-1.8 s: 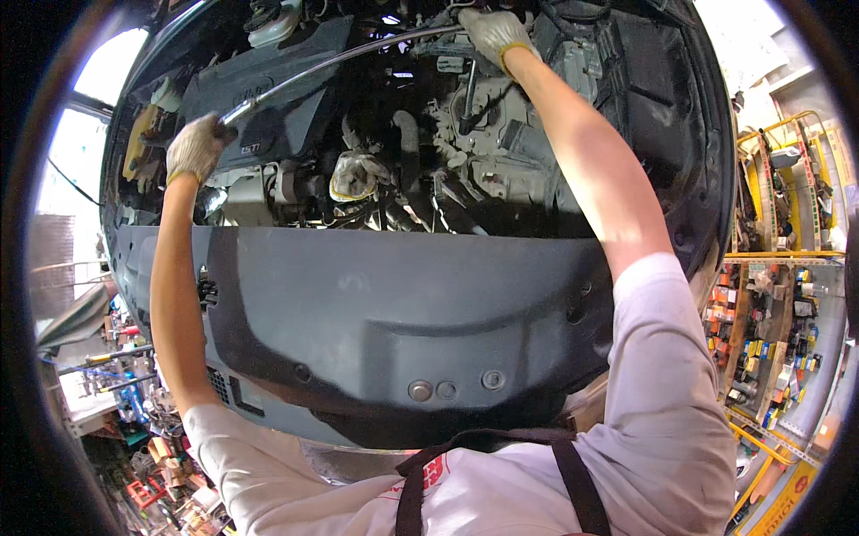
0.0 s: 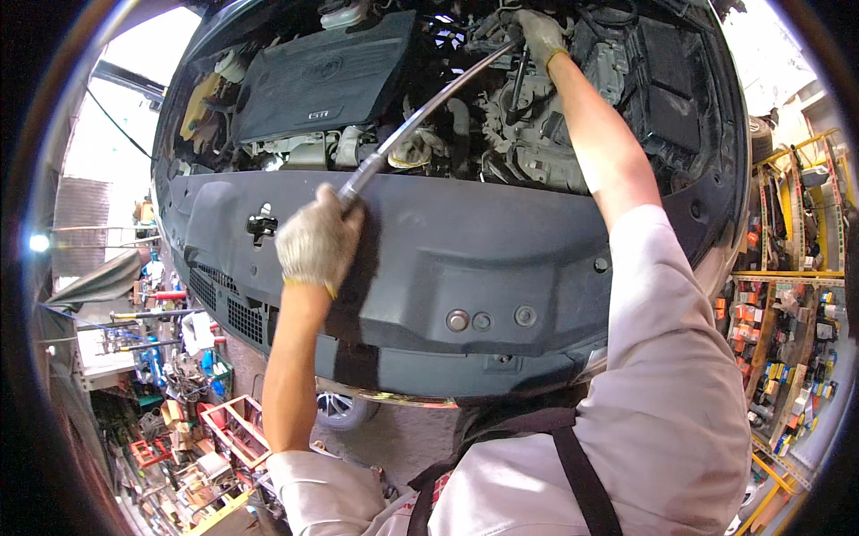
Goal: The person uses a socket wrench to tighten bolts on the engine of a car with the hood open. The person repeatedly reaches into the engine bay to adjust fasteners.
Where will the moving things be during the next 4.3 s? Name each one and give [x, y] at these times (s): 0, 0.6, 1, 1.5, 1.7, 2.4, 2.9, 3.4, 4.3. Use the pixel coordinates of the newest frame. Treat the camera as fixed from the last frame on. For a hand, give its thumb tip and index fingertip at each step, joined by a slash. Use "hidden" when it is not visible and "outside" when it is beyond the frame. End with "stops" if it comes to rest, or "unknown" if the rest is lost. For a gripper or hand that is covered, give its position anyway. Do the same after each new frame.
long chrome socket wrench: [423, 114] [420, 62] [430, 52] [425, 44] [427, 37] [432, 35] [423, 45] [429, 46] [428, 36]
extension bar with socket: [519, 78] [539, 88] [548, 93] [547, 93] [547, 92] [546, 95] [537, 96] [542, 93] [544, 92]
left hand: [354, 203]/[327, 202] [321, 121]/[300, 126] [325, 100]/[309, 99] [315, 84]/[306, 79] [312, 63]/[309, 56] [306, 54]/[306, 45] [308, 72]/[303, 58] [308, 75]/[307, 65] [309, 58]/[306, 48]
right hand: [517, 14]/[518, 18] [554, 10]/[548, 12] [561, 14]/[554, 18] [568, 15]/[563, 18] [578, 21]/[579, 18] [571, 24]/[572, 20] [553, 24]/[546, 19] [558, 18]/[548, 20] [576, 23]/[562, 26]

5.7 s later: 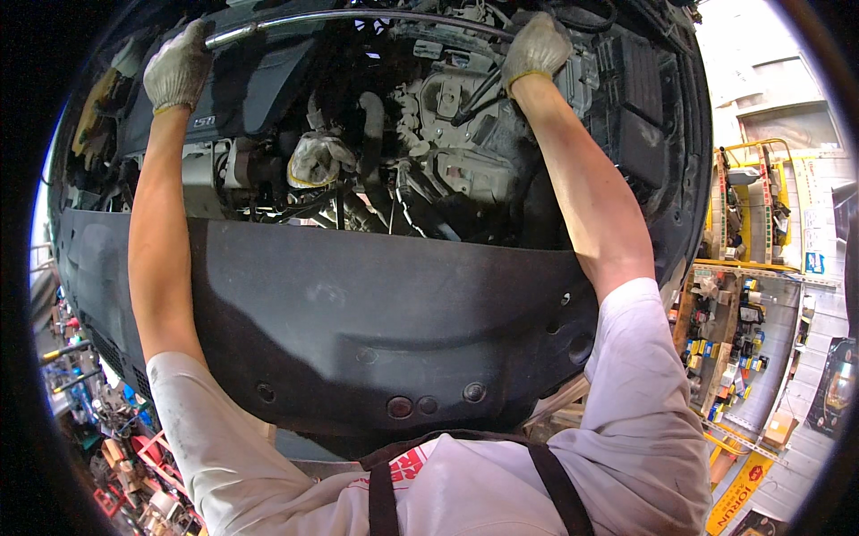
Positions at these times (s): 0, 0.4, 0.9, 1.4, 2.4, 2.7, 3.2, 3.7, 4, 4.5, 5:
long chrome socket wrench: [352, 13] [355, 13] [358, 14] [346, 13] [338, 50] [333, 67] [410, 115] [506, 177] [491, 169] [334, 45] [336, 29]
extension bar with socket: [481, 91] [482, 95] [483, 95] [465, 91] [470, 88] [475, 90] [486, 67] [461, 76] [479, 86] [467, 50] [467, 45]
left hand: [202, 38]/[205, 25] [200, 39]/[206, 25] [204, 36]/[208, 22] [217, 30]/[217, 17] [239, 115]/[199, 118] [230, 119]/[200, 144] [388, 287]/[345, 314] [559, 347]/[522, 338] [527, 378]/[494, 349] [220, 157]/[207, 154] [233, 110]/[222, 106]
right hand: [532, 21]/[534, 30] [538, 17]/[528, 28] [532, 18]/[526, 25] [501, 11]/[495, 16] [506, 8]/[503, 10] [514, 3]/[509, 4] outside outside/[477, 4] outside outside outside

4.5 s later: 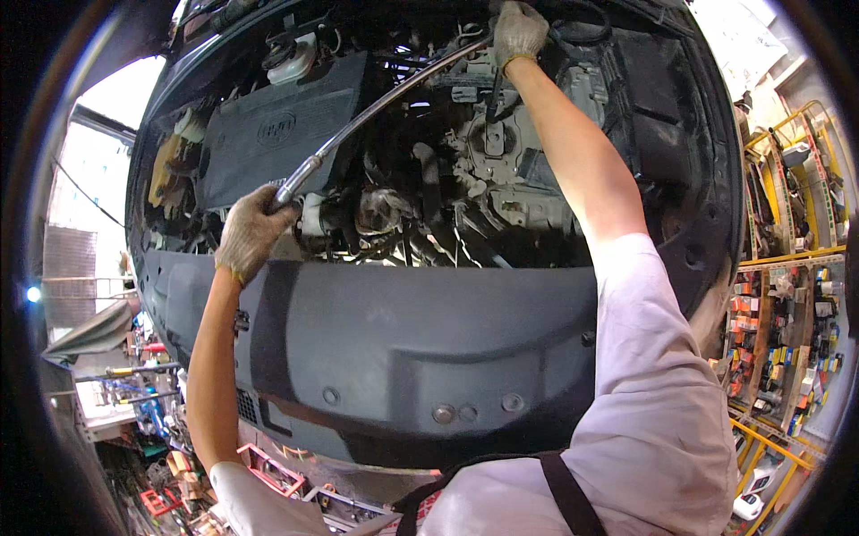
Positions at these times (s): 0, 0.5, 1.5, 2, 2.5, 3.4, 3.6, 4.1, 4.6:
long chrome socket wrench: [373, 111] [375, 94] [377, 48] [371, 51] [372, 54] [364, 76] [373, 82] [374, 90] [500, 111]
left hand: [296, 211]/[285, 208] [302, 171]/[293, 167] [280, 98]/[267, 78] [270, 99]/[263, 89] [278, 110]/[269, 104] [309, 148]/[286, 167] [320, 145]/[297, 160] [319, 161]/[303, 169] [524, 234]/[494, 234]
right hand: [515, 4]/[505, 9] [510, 2]/[499, 9] [519, 4]/[514, 11] [511, 6]/[506, 11] [482, 1]/[499, 18] [465, 12]/[472, 20] [486, 10]/[490, 18] [479, 1]/[491, 11] [479, 6]/[476, 11]

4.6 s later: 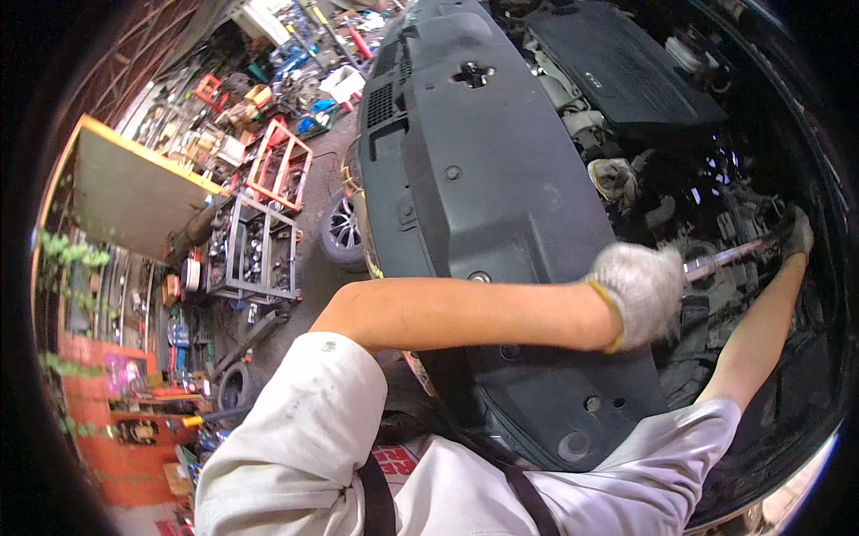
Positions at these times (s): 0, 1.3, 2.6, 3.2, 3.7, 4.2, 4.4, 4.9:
long chrome socket wrench: [732, 255] [695, 189] [701, 148] [763, 171] [727, 113] [683, 64] [703, 86] [739, 133]
left hand: [662, 305]/[651, 279] [601, 193]/[616, 177] [613, 113]/[620, 100] [665, 60]/[669, 51] [681, 40]/[683, 34] [662, 44]/[660, 30] [664, 37]/[656, 24] [652, 48]/[650, 44]
right hand: [797, 203]/[792, 203] [798, 200]/[805, 211] [800, 220]/[797, 228] [809, 241]/[807, 249] [808, 249]/[801, 250] [803, 229]/[796, 237] [802, 244]/[796, 253] [793, 210]/[791, 228]

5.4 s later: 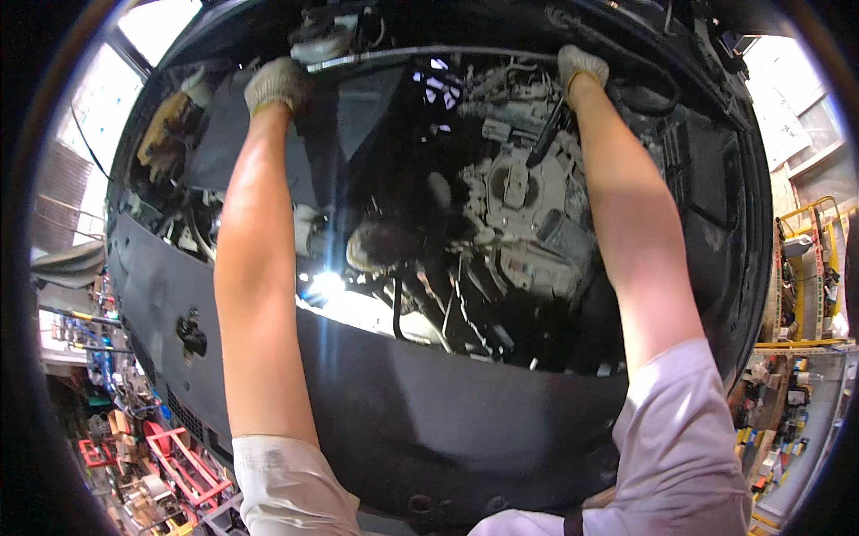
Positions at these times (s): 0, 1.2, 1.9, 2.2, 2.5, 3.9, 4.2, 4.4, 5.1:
long chrome socket wrench: [423, 51] [576, 212] [608, 207] [641, 220] [689, 246] hidden hidden hidden hidden
extension bar with socket: [550, 130] [549, 129] [556, 126] [561, 116] [537, 99] hidden hidden hidden outside
left hand: [303, 76]/[296, 75] [580, 383]/[542, 354] [593, 405]/[563, 356] [616, 445]/[593, 384] [611, 341]/[600, 277] unknown
right hand: [560, 62]/[565, 67] [547, 63]/[542, 68] [561, 45]/[560, 49] [577, 28]/[576, 35] outside unknown

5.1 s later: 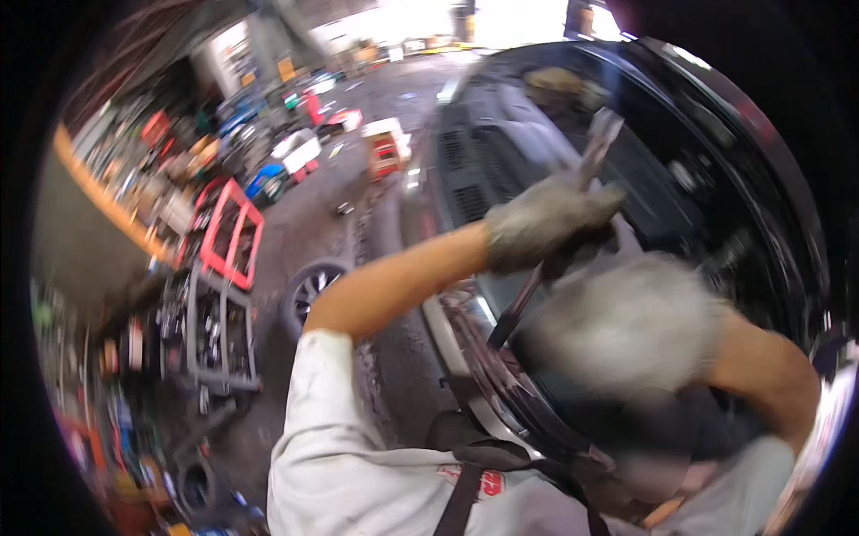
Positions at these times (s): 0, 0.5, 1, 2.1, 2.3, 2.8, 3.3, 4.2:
long chrome socket wrench: [577, 188] [588, 306] [596, 286] [565, 115] [547, 114] stops
extension bar with socket: [530, 288] [580, 291] [580, 296] [479, 289] [478, 282] [479, 287] [476, 280] [750, 324]
left hand: [617, 198]/[598, 231] [615, 282]/[612, 293] [613, 267]/[606, 277] [495, 258]/[510, 272] [494, 261]/[507, 273] [495, 264]/[507, 277] [493, 256]/[507, 270] [702, 268]/[698, 260]
right hand: [575, 348]/[568, 313] [544, 435]/[548, 425] [619, 377]/[621, 346] [539, 92]/[535, 89] [522, 94]/[518, 98] [491, 110]/[513, 104] [508, 185]/[510, 179] [759, 298]/[749, 301]

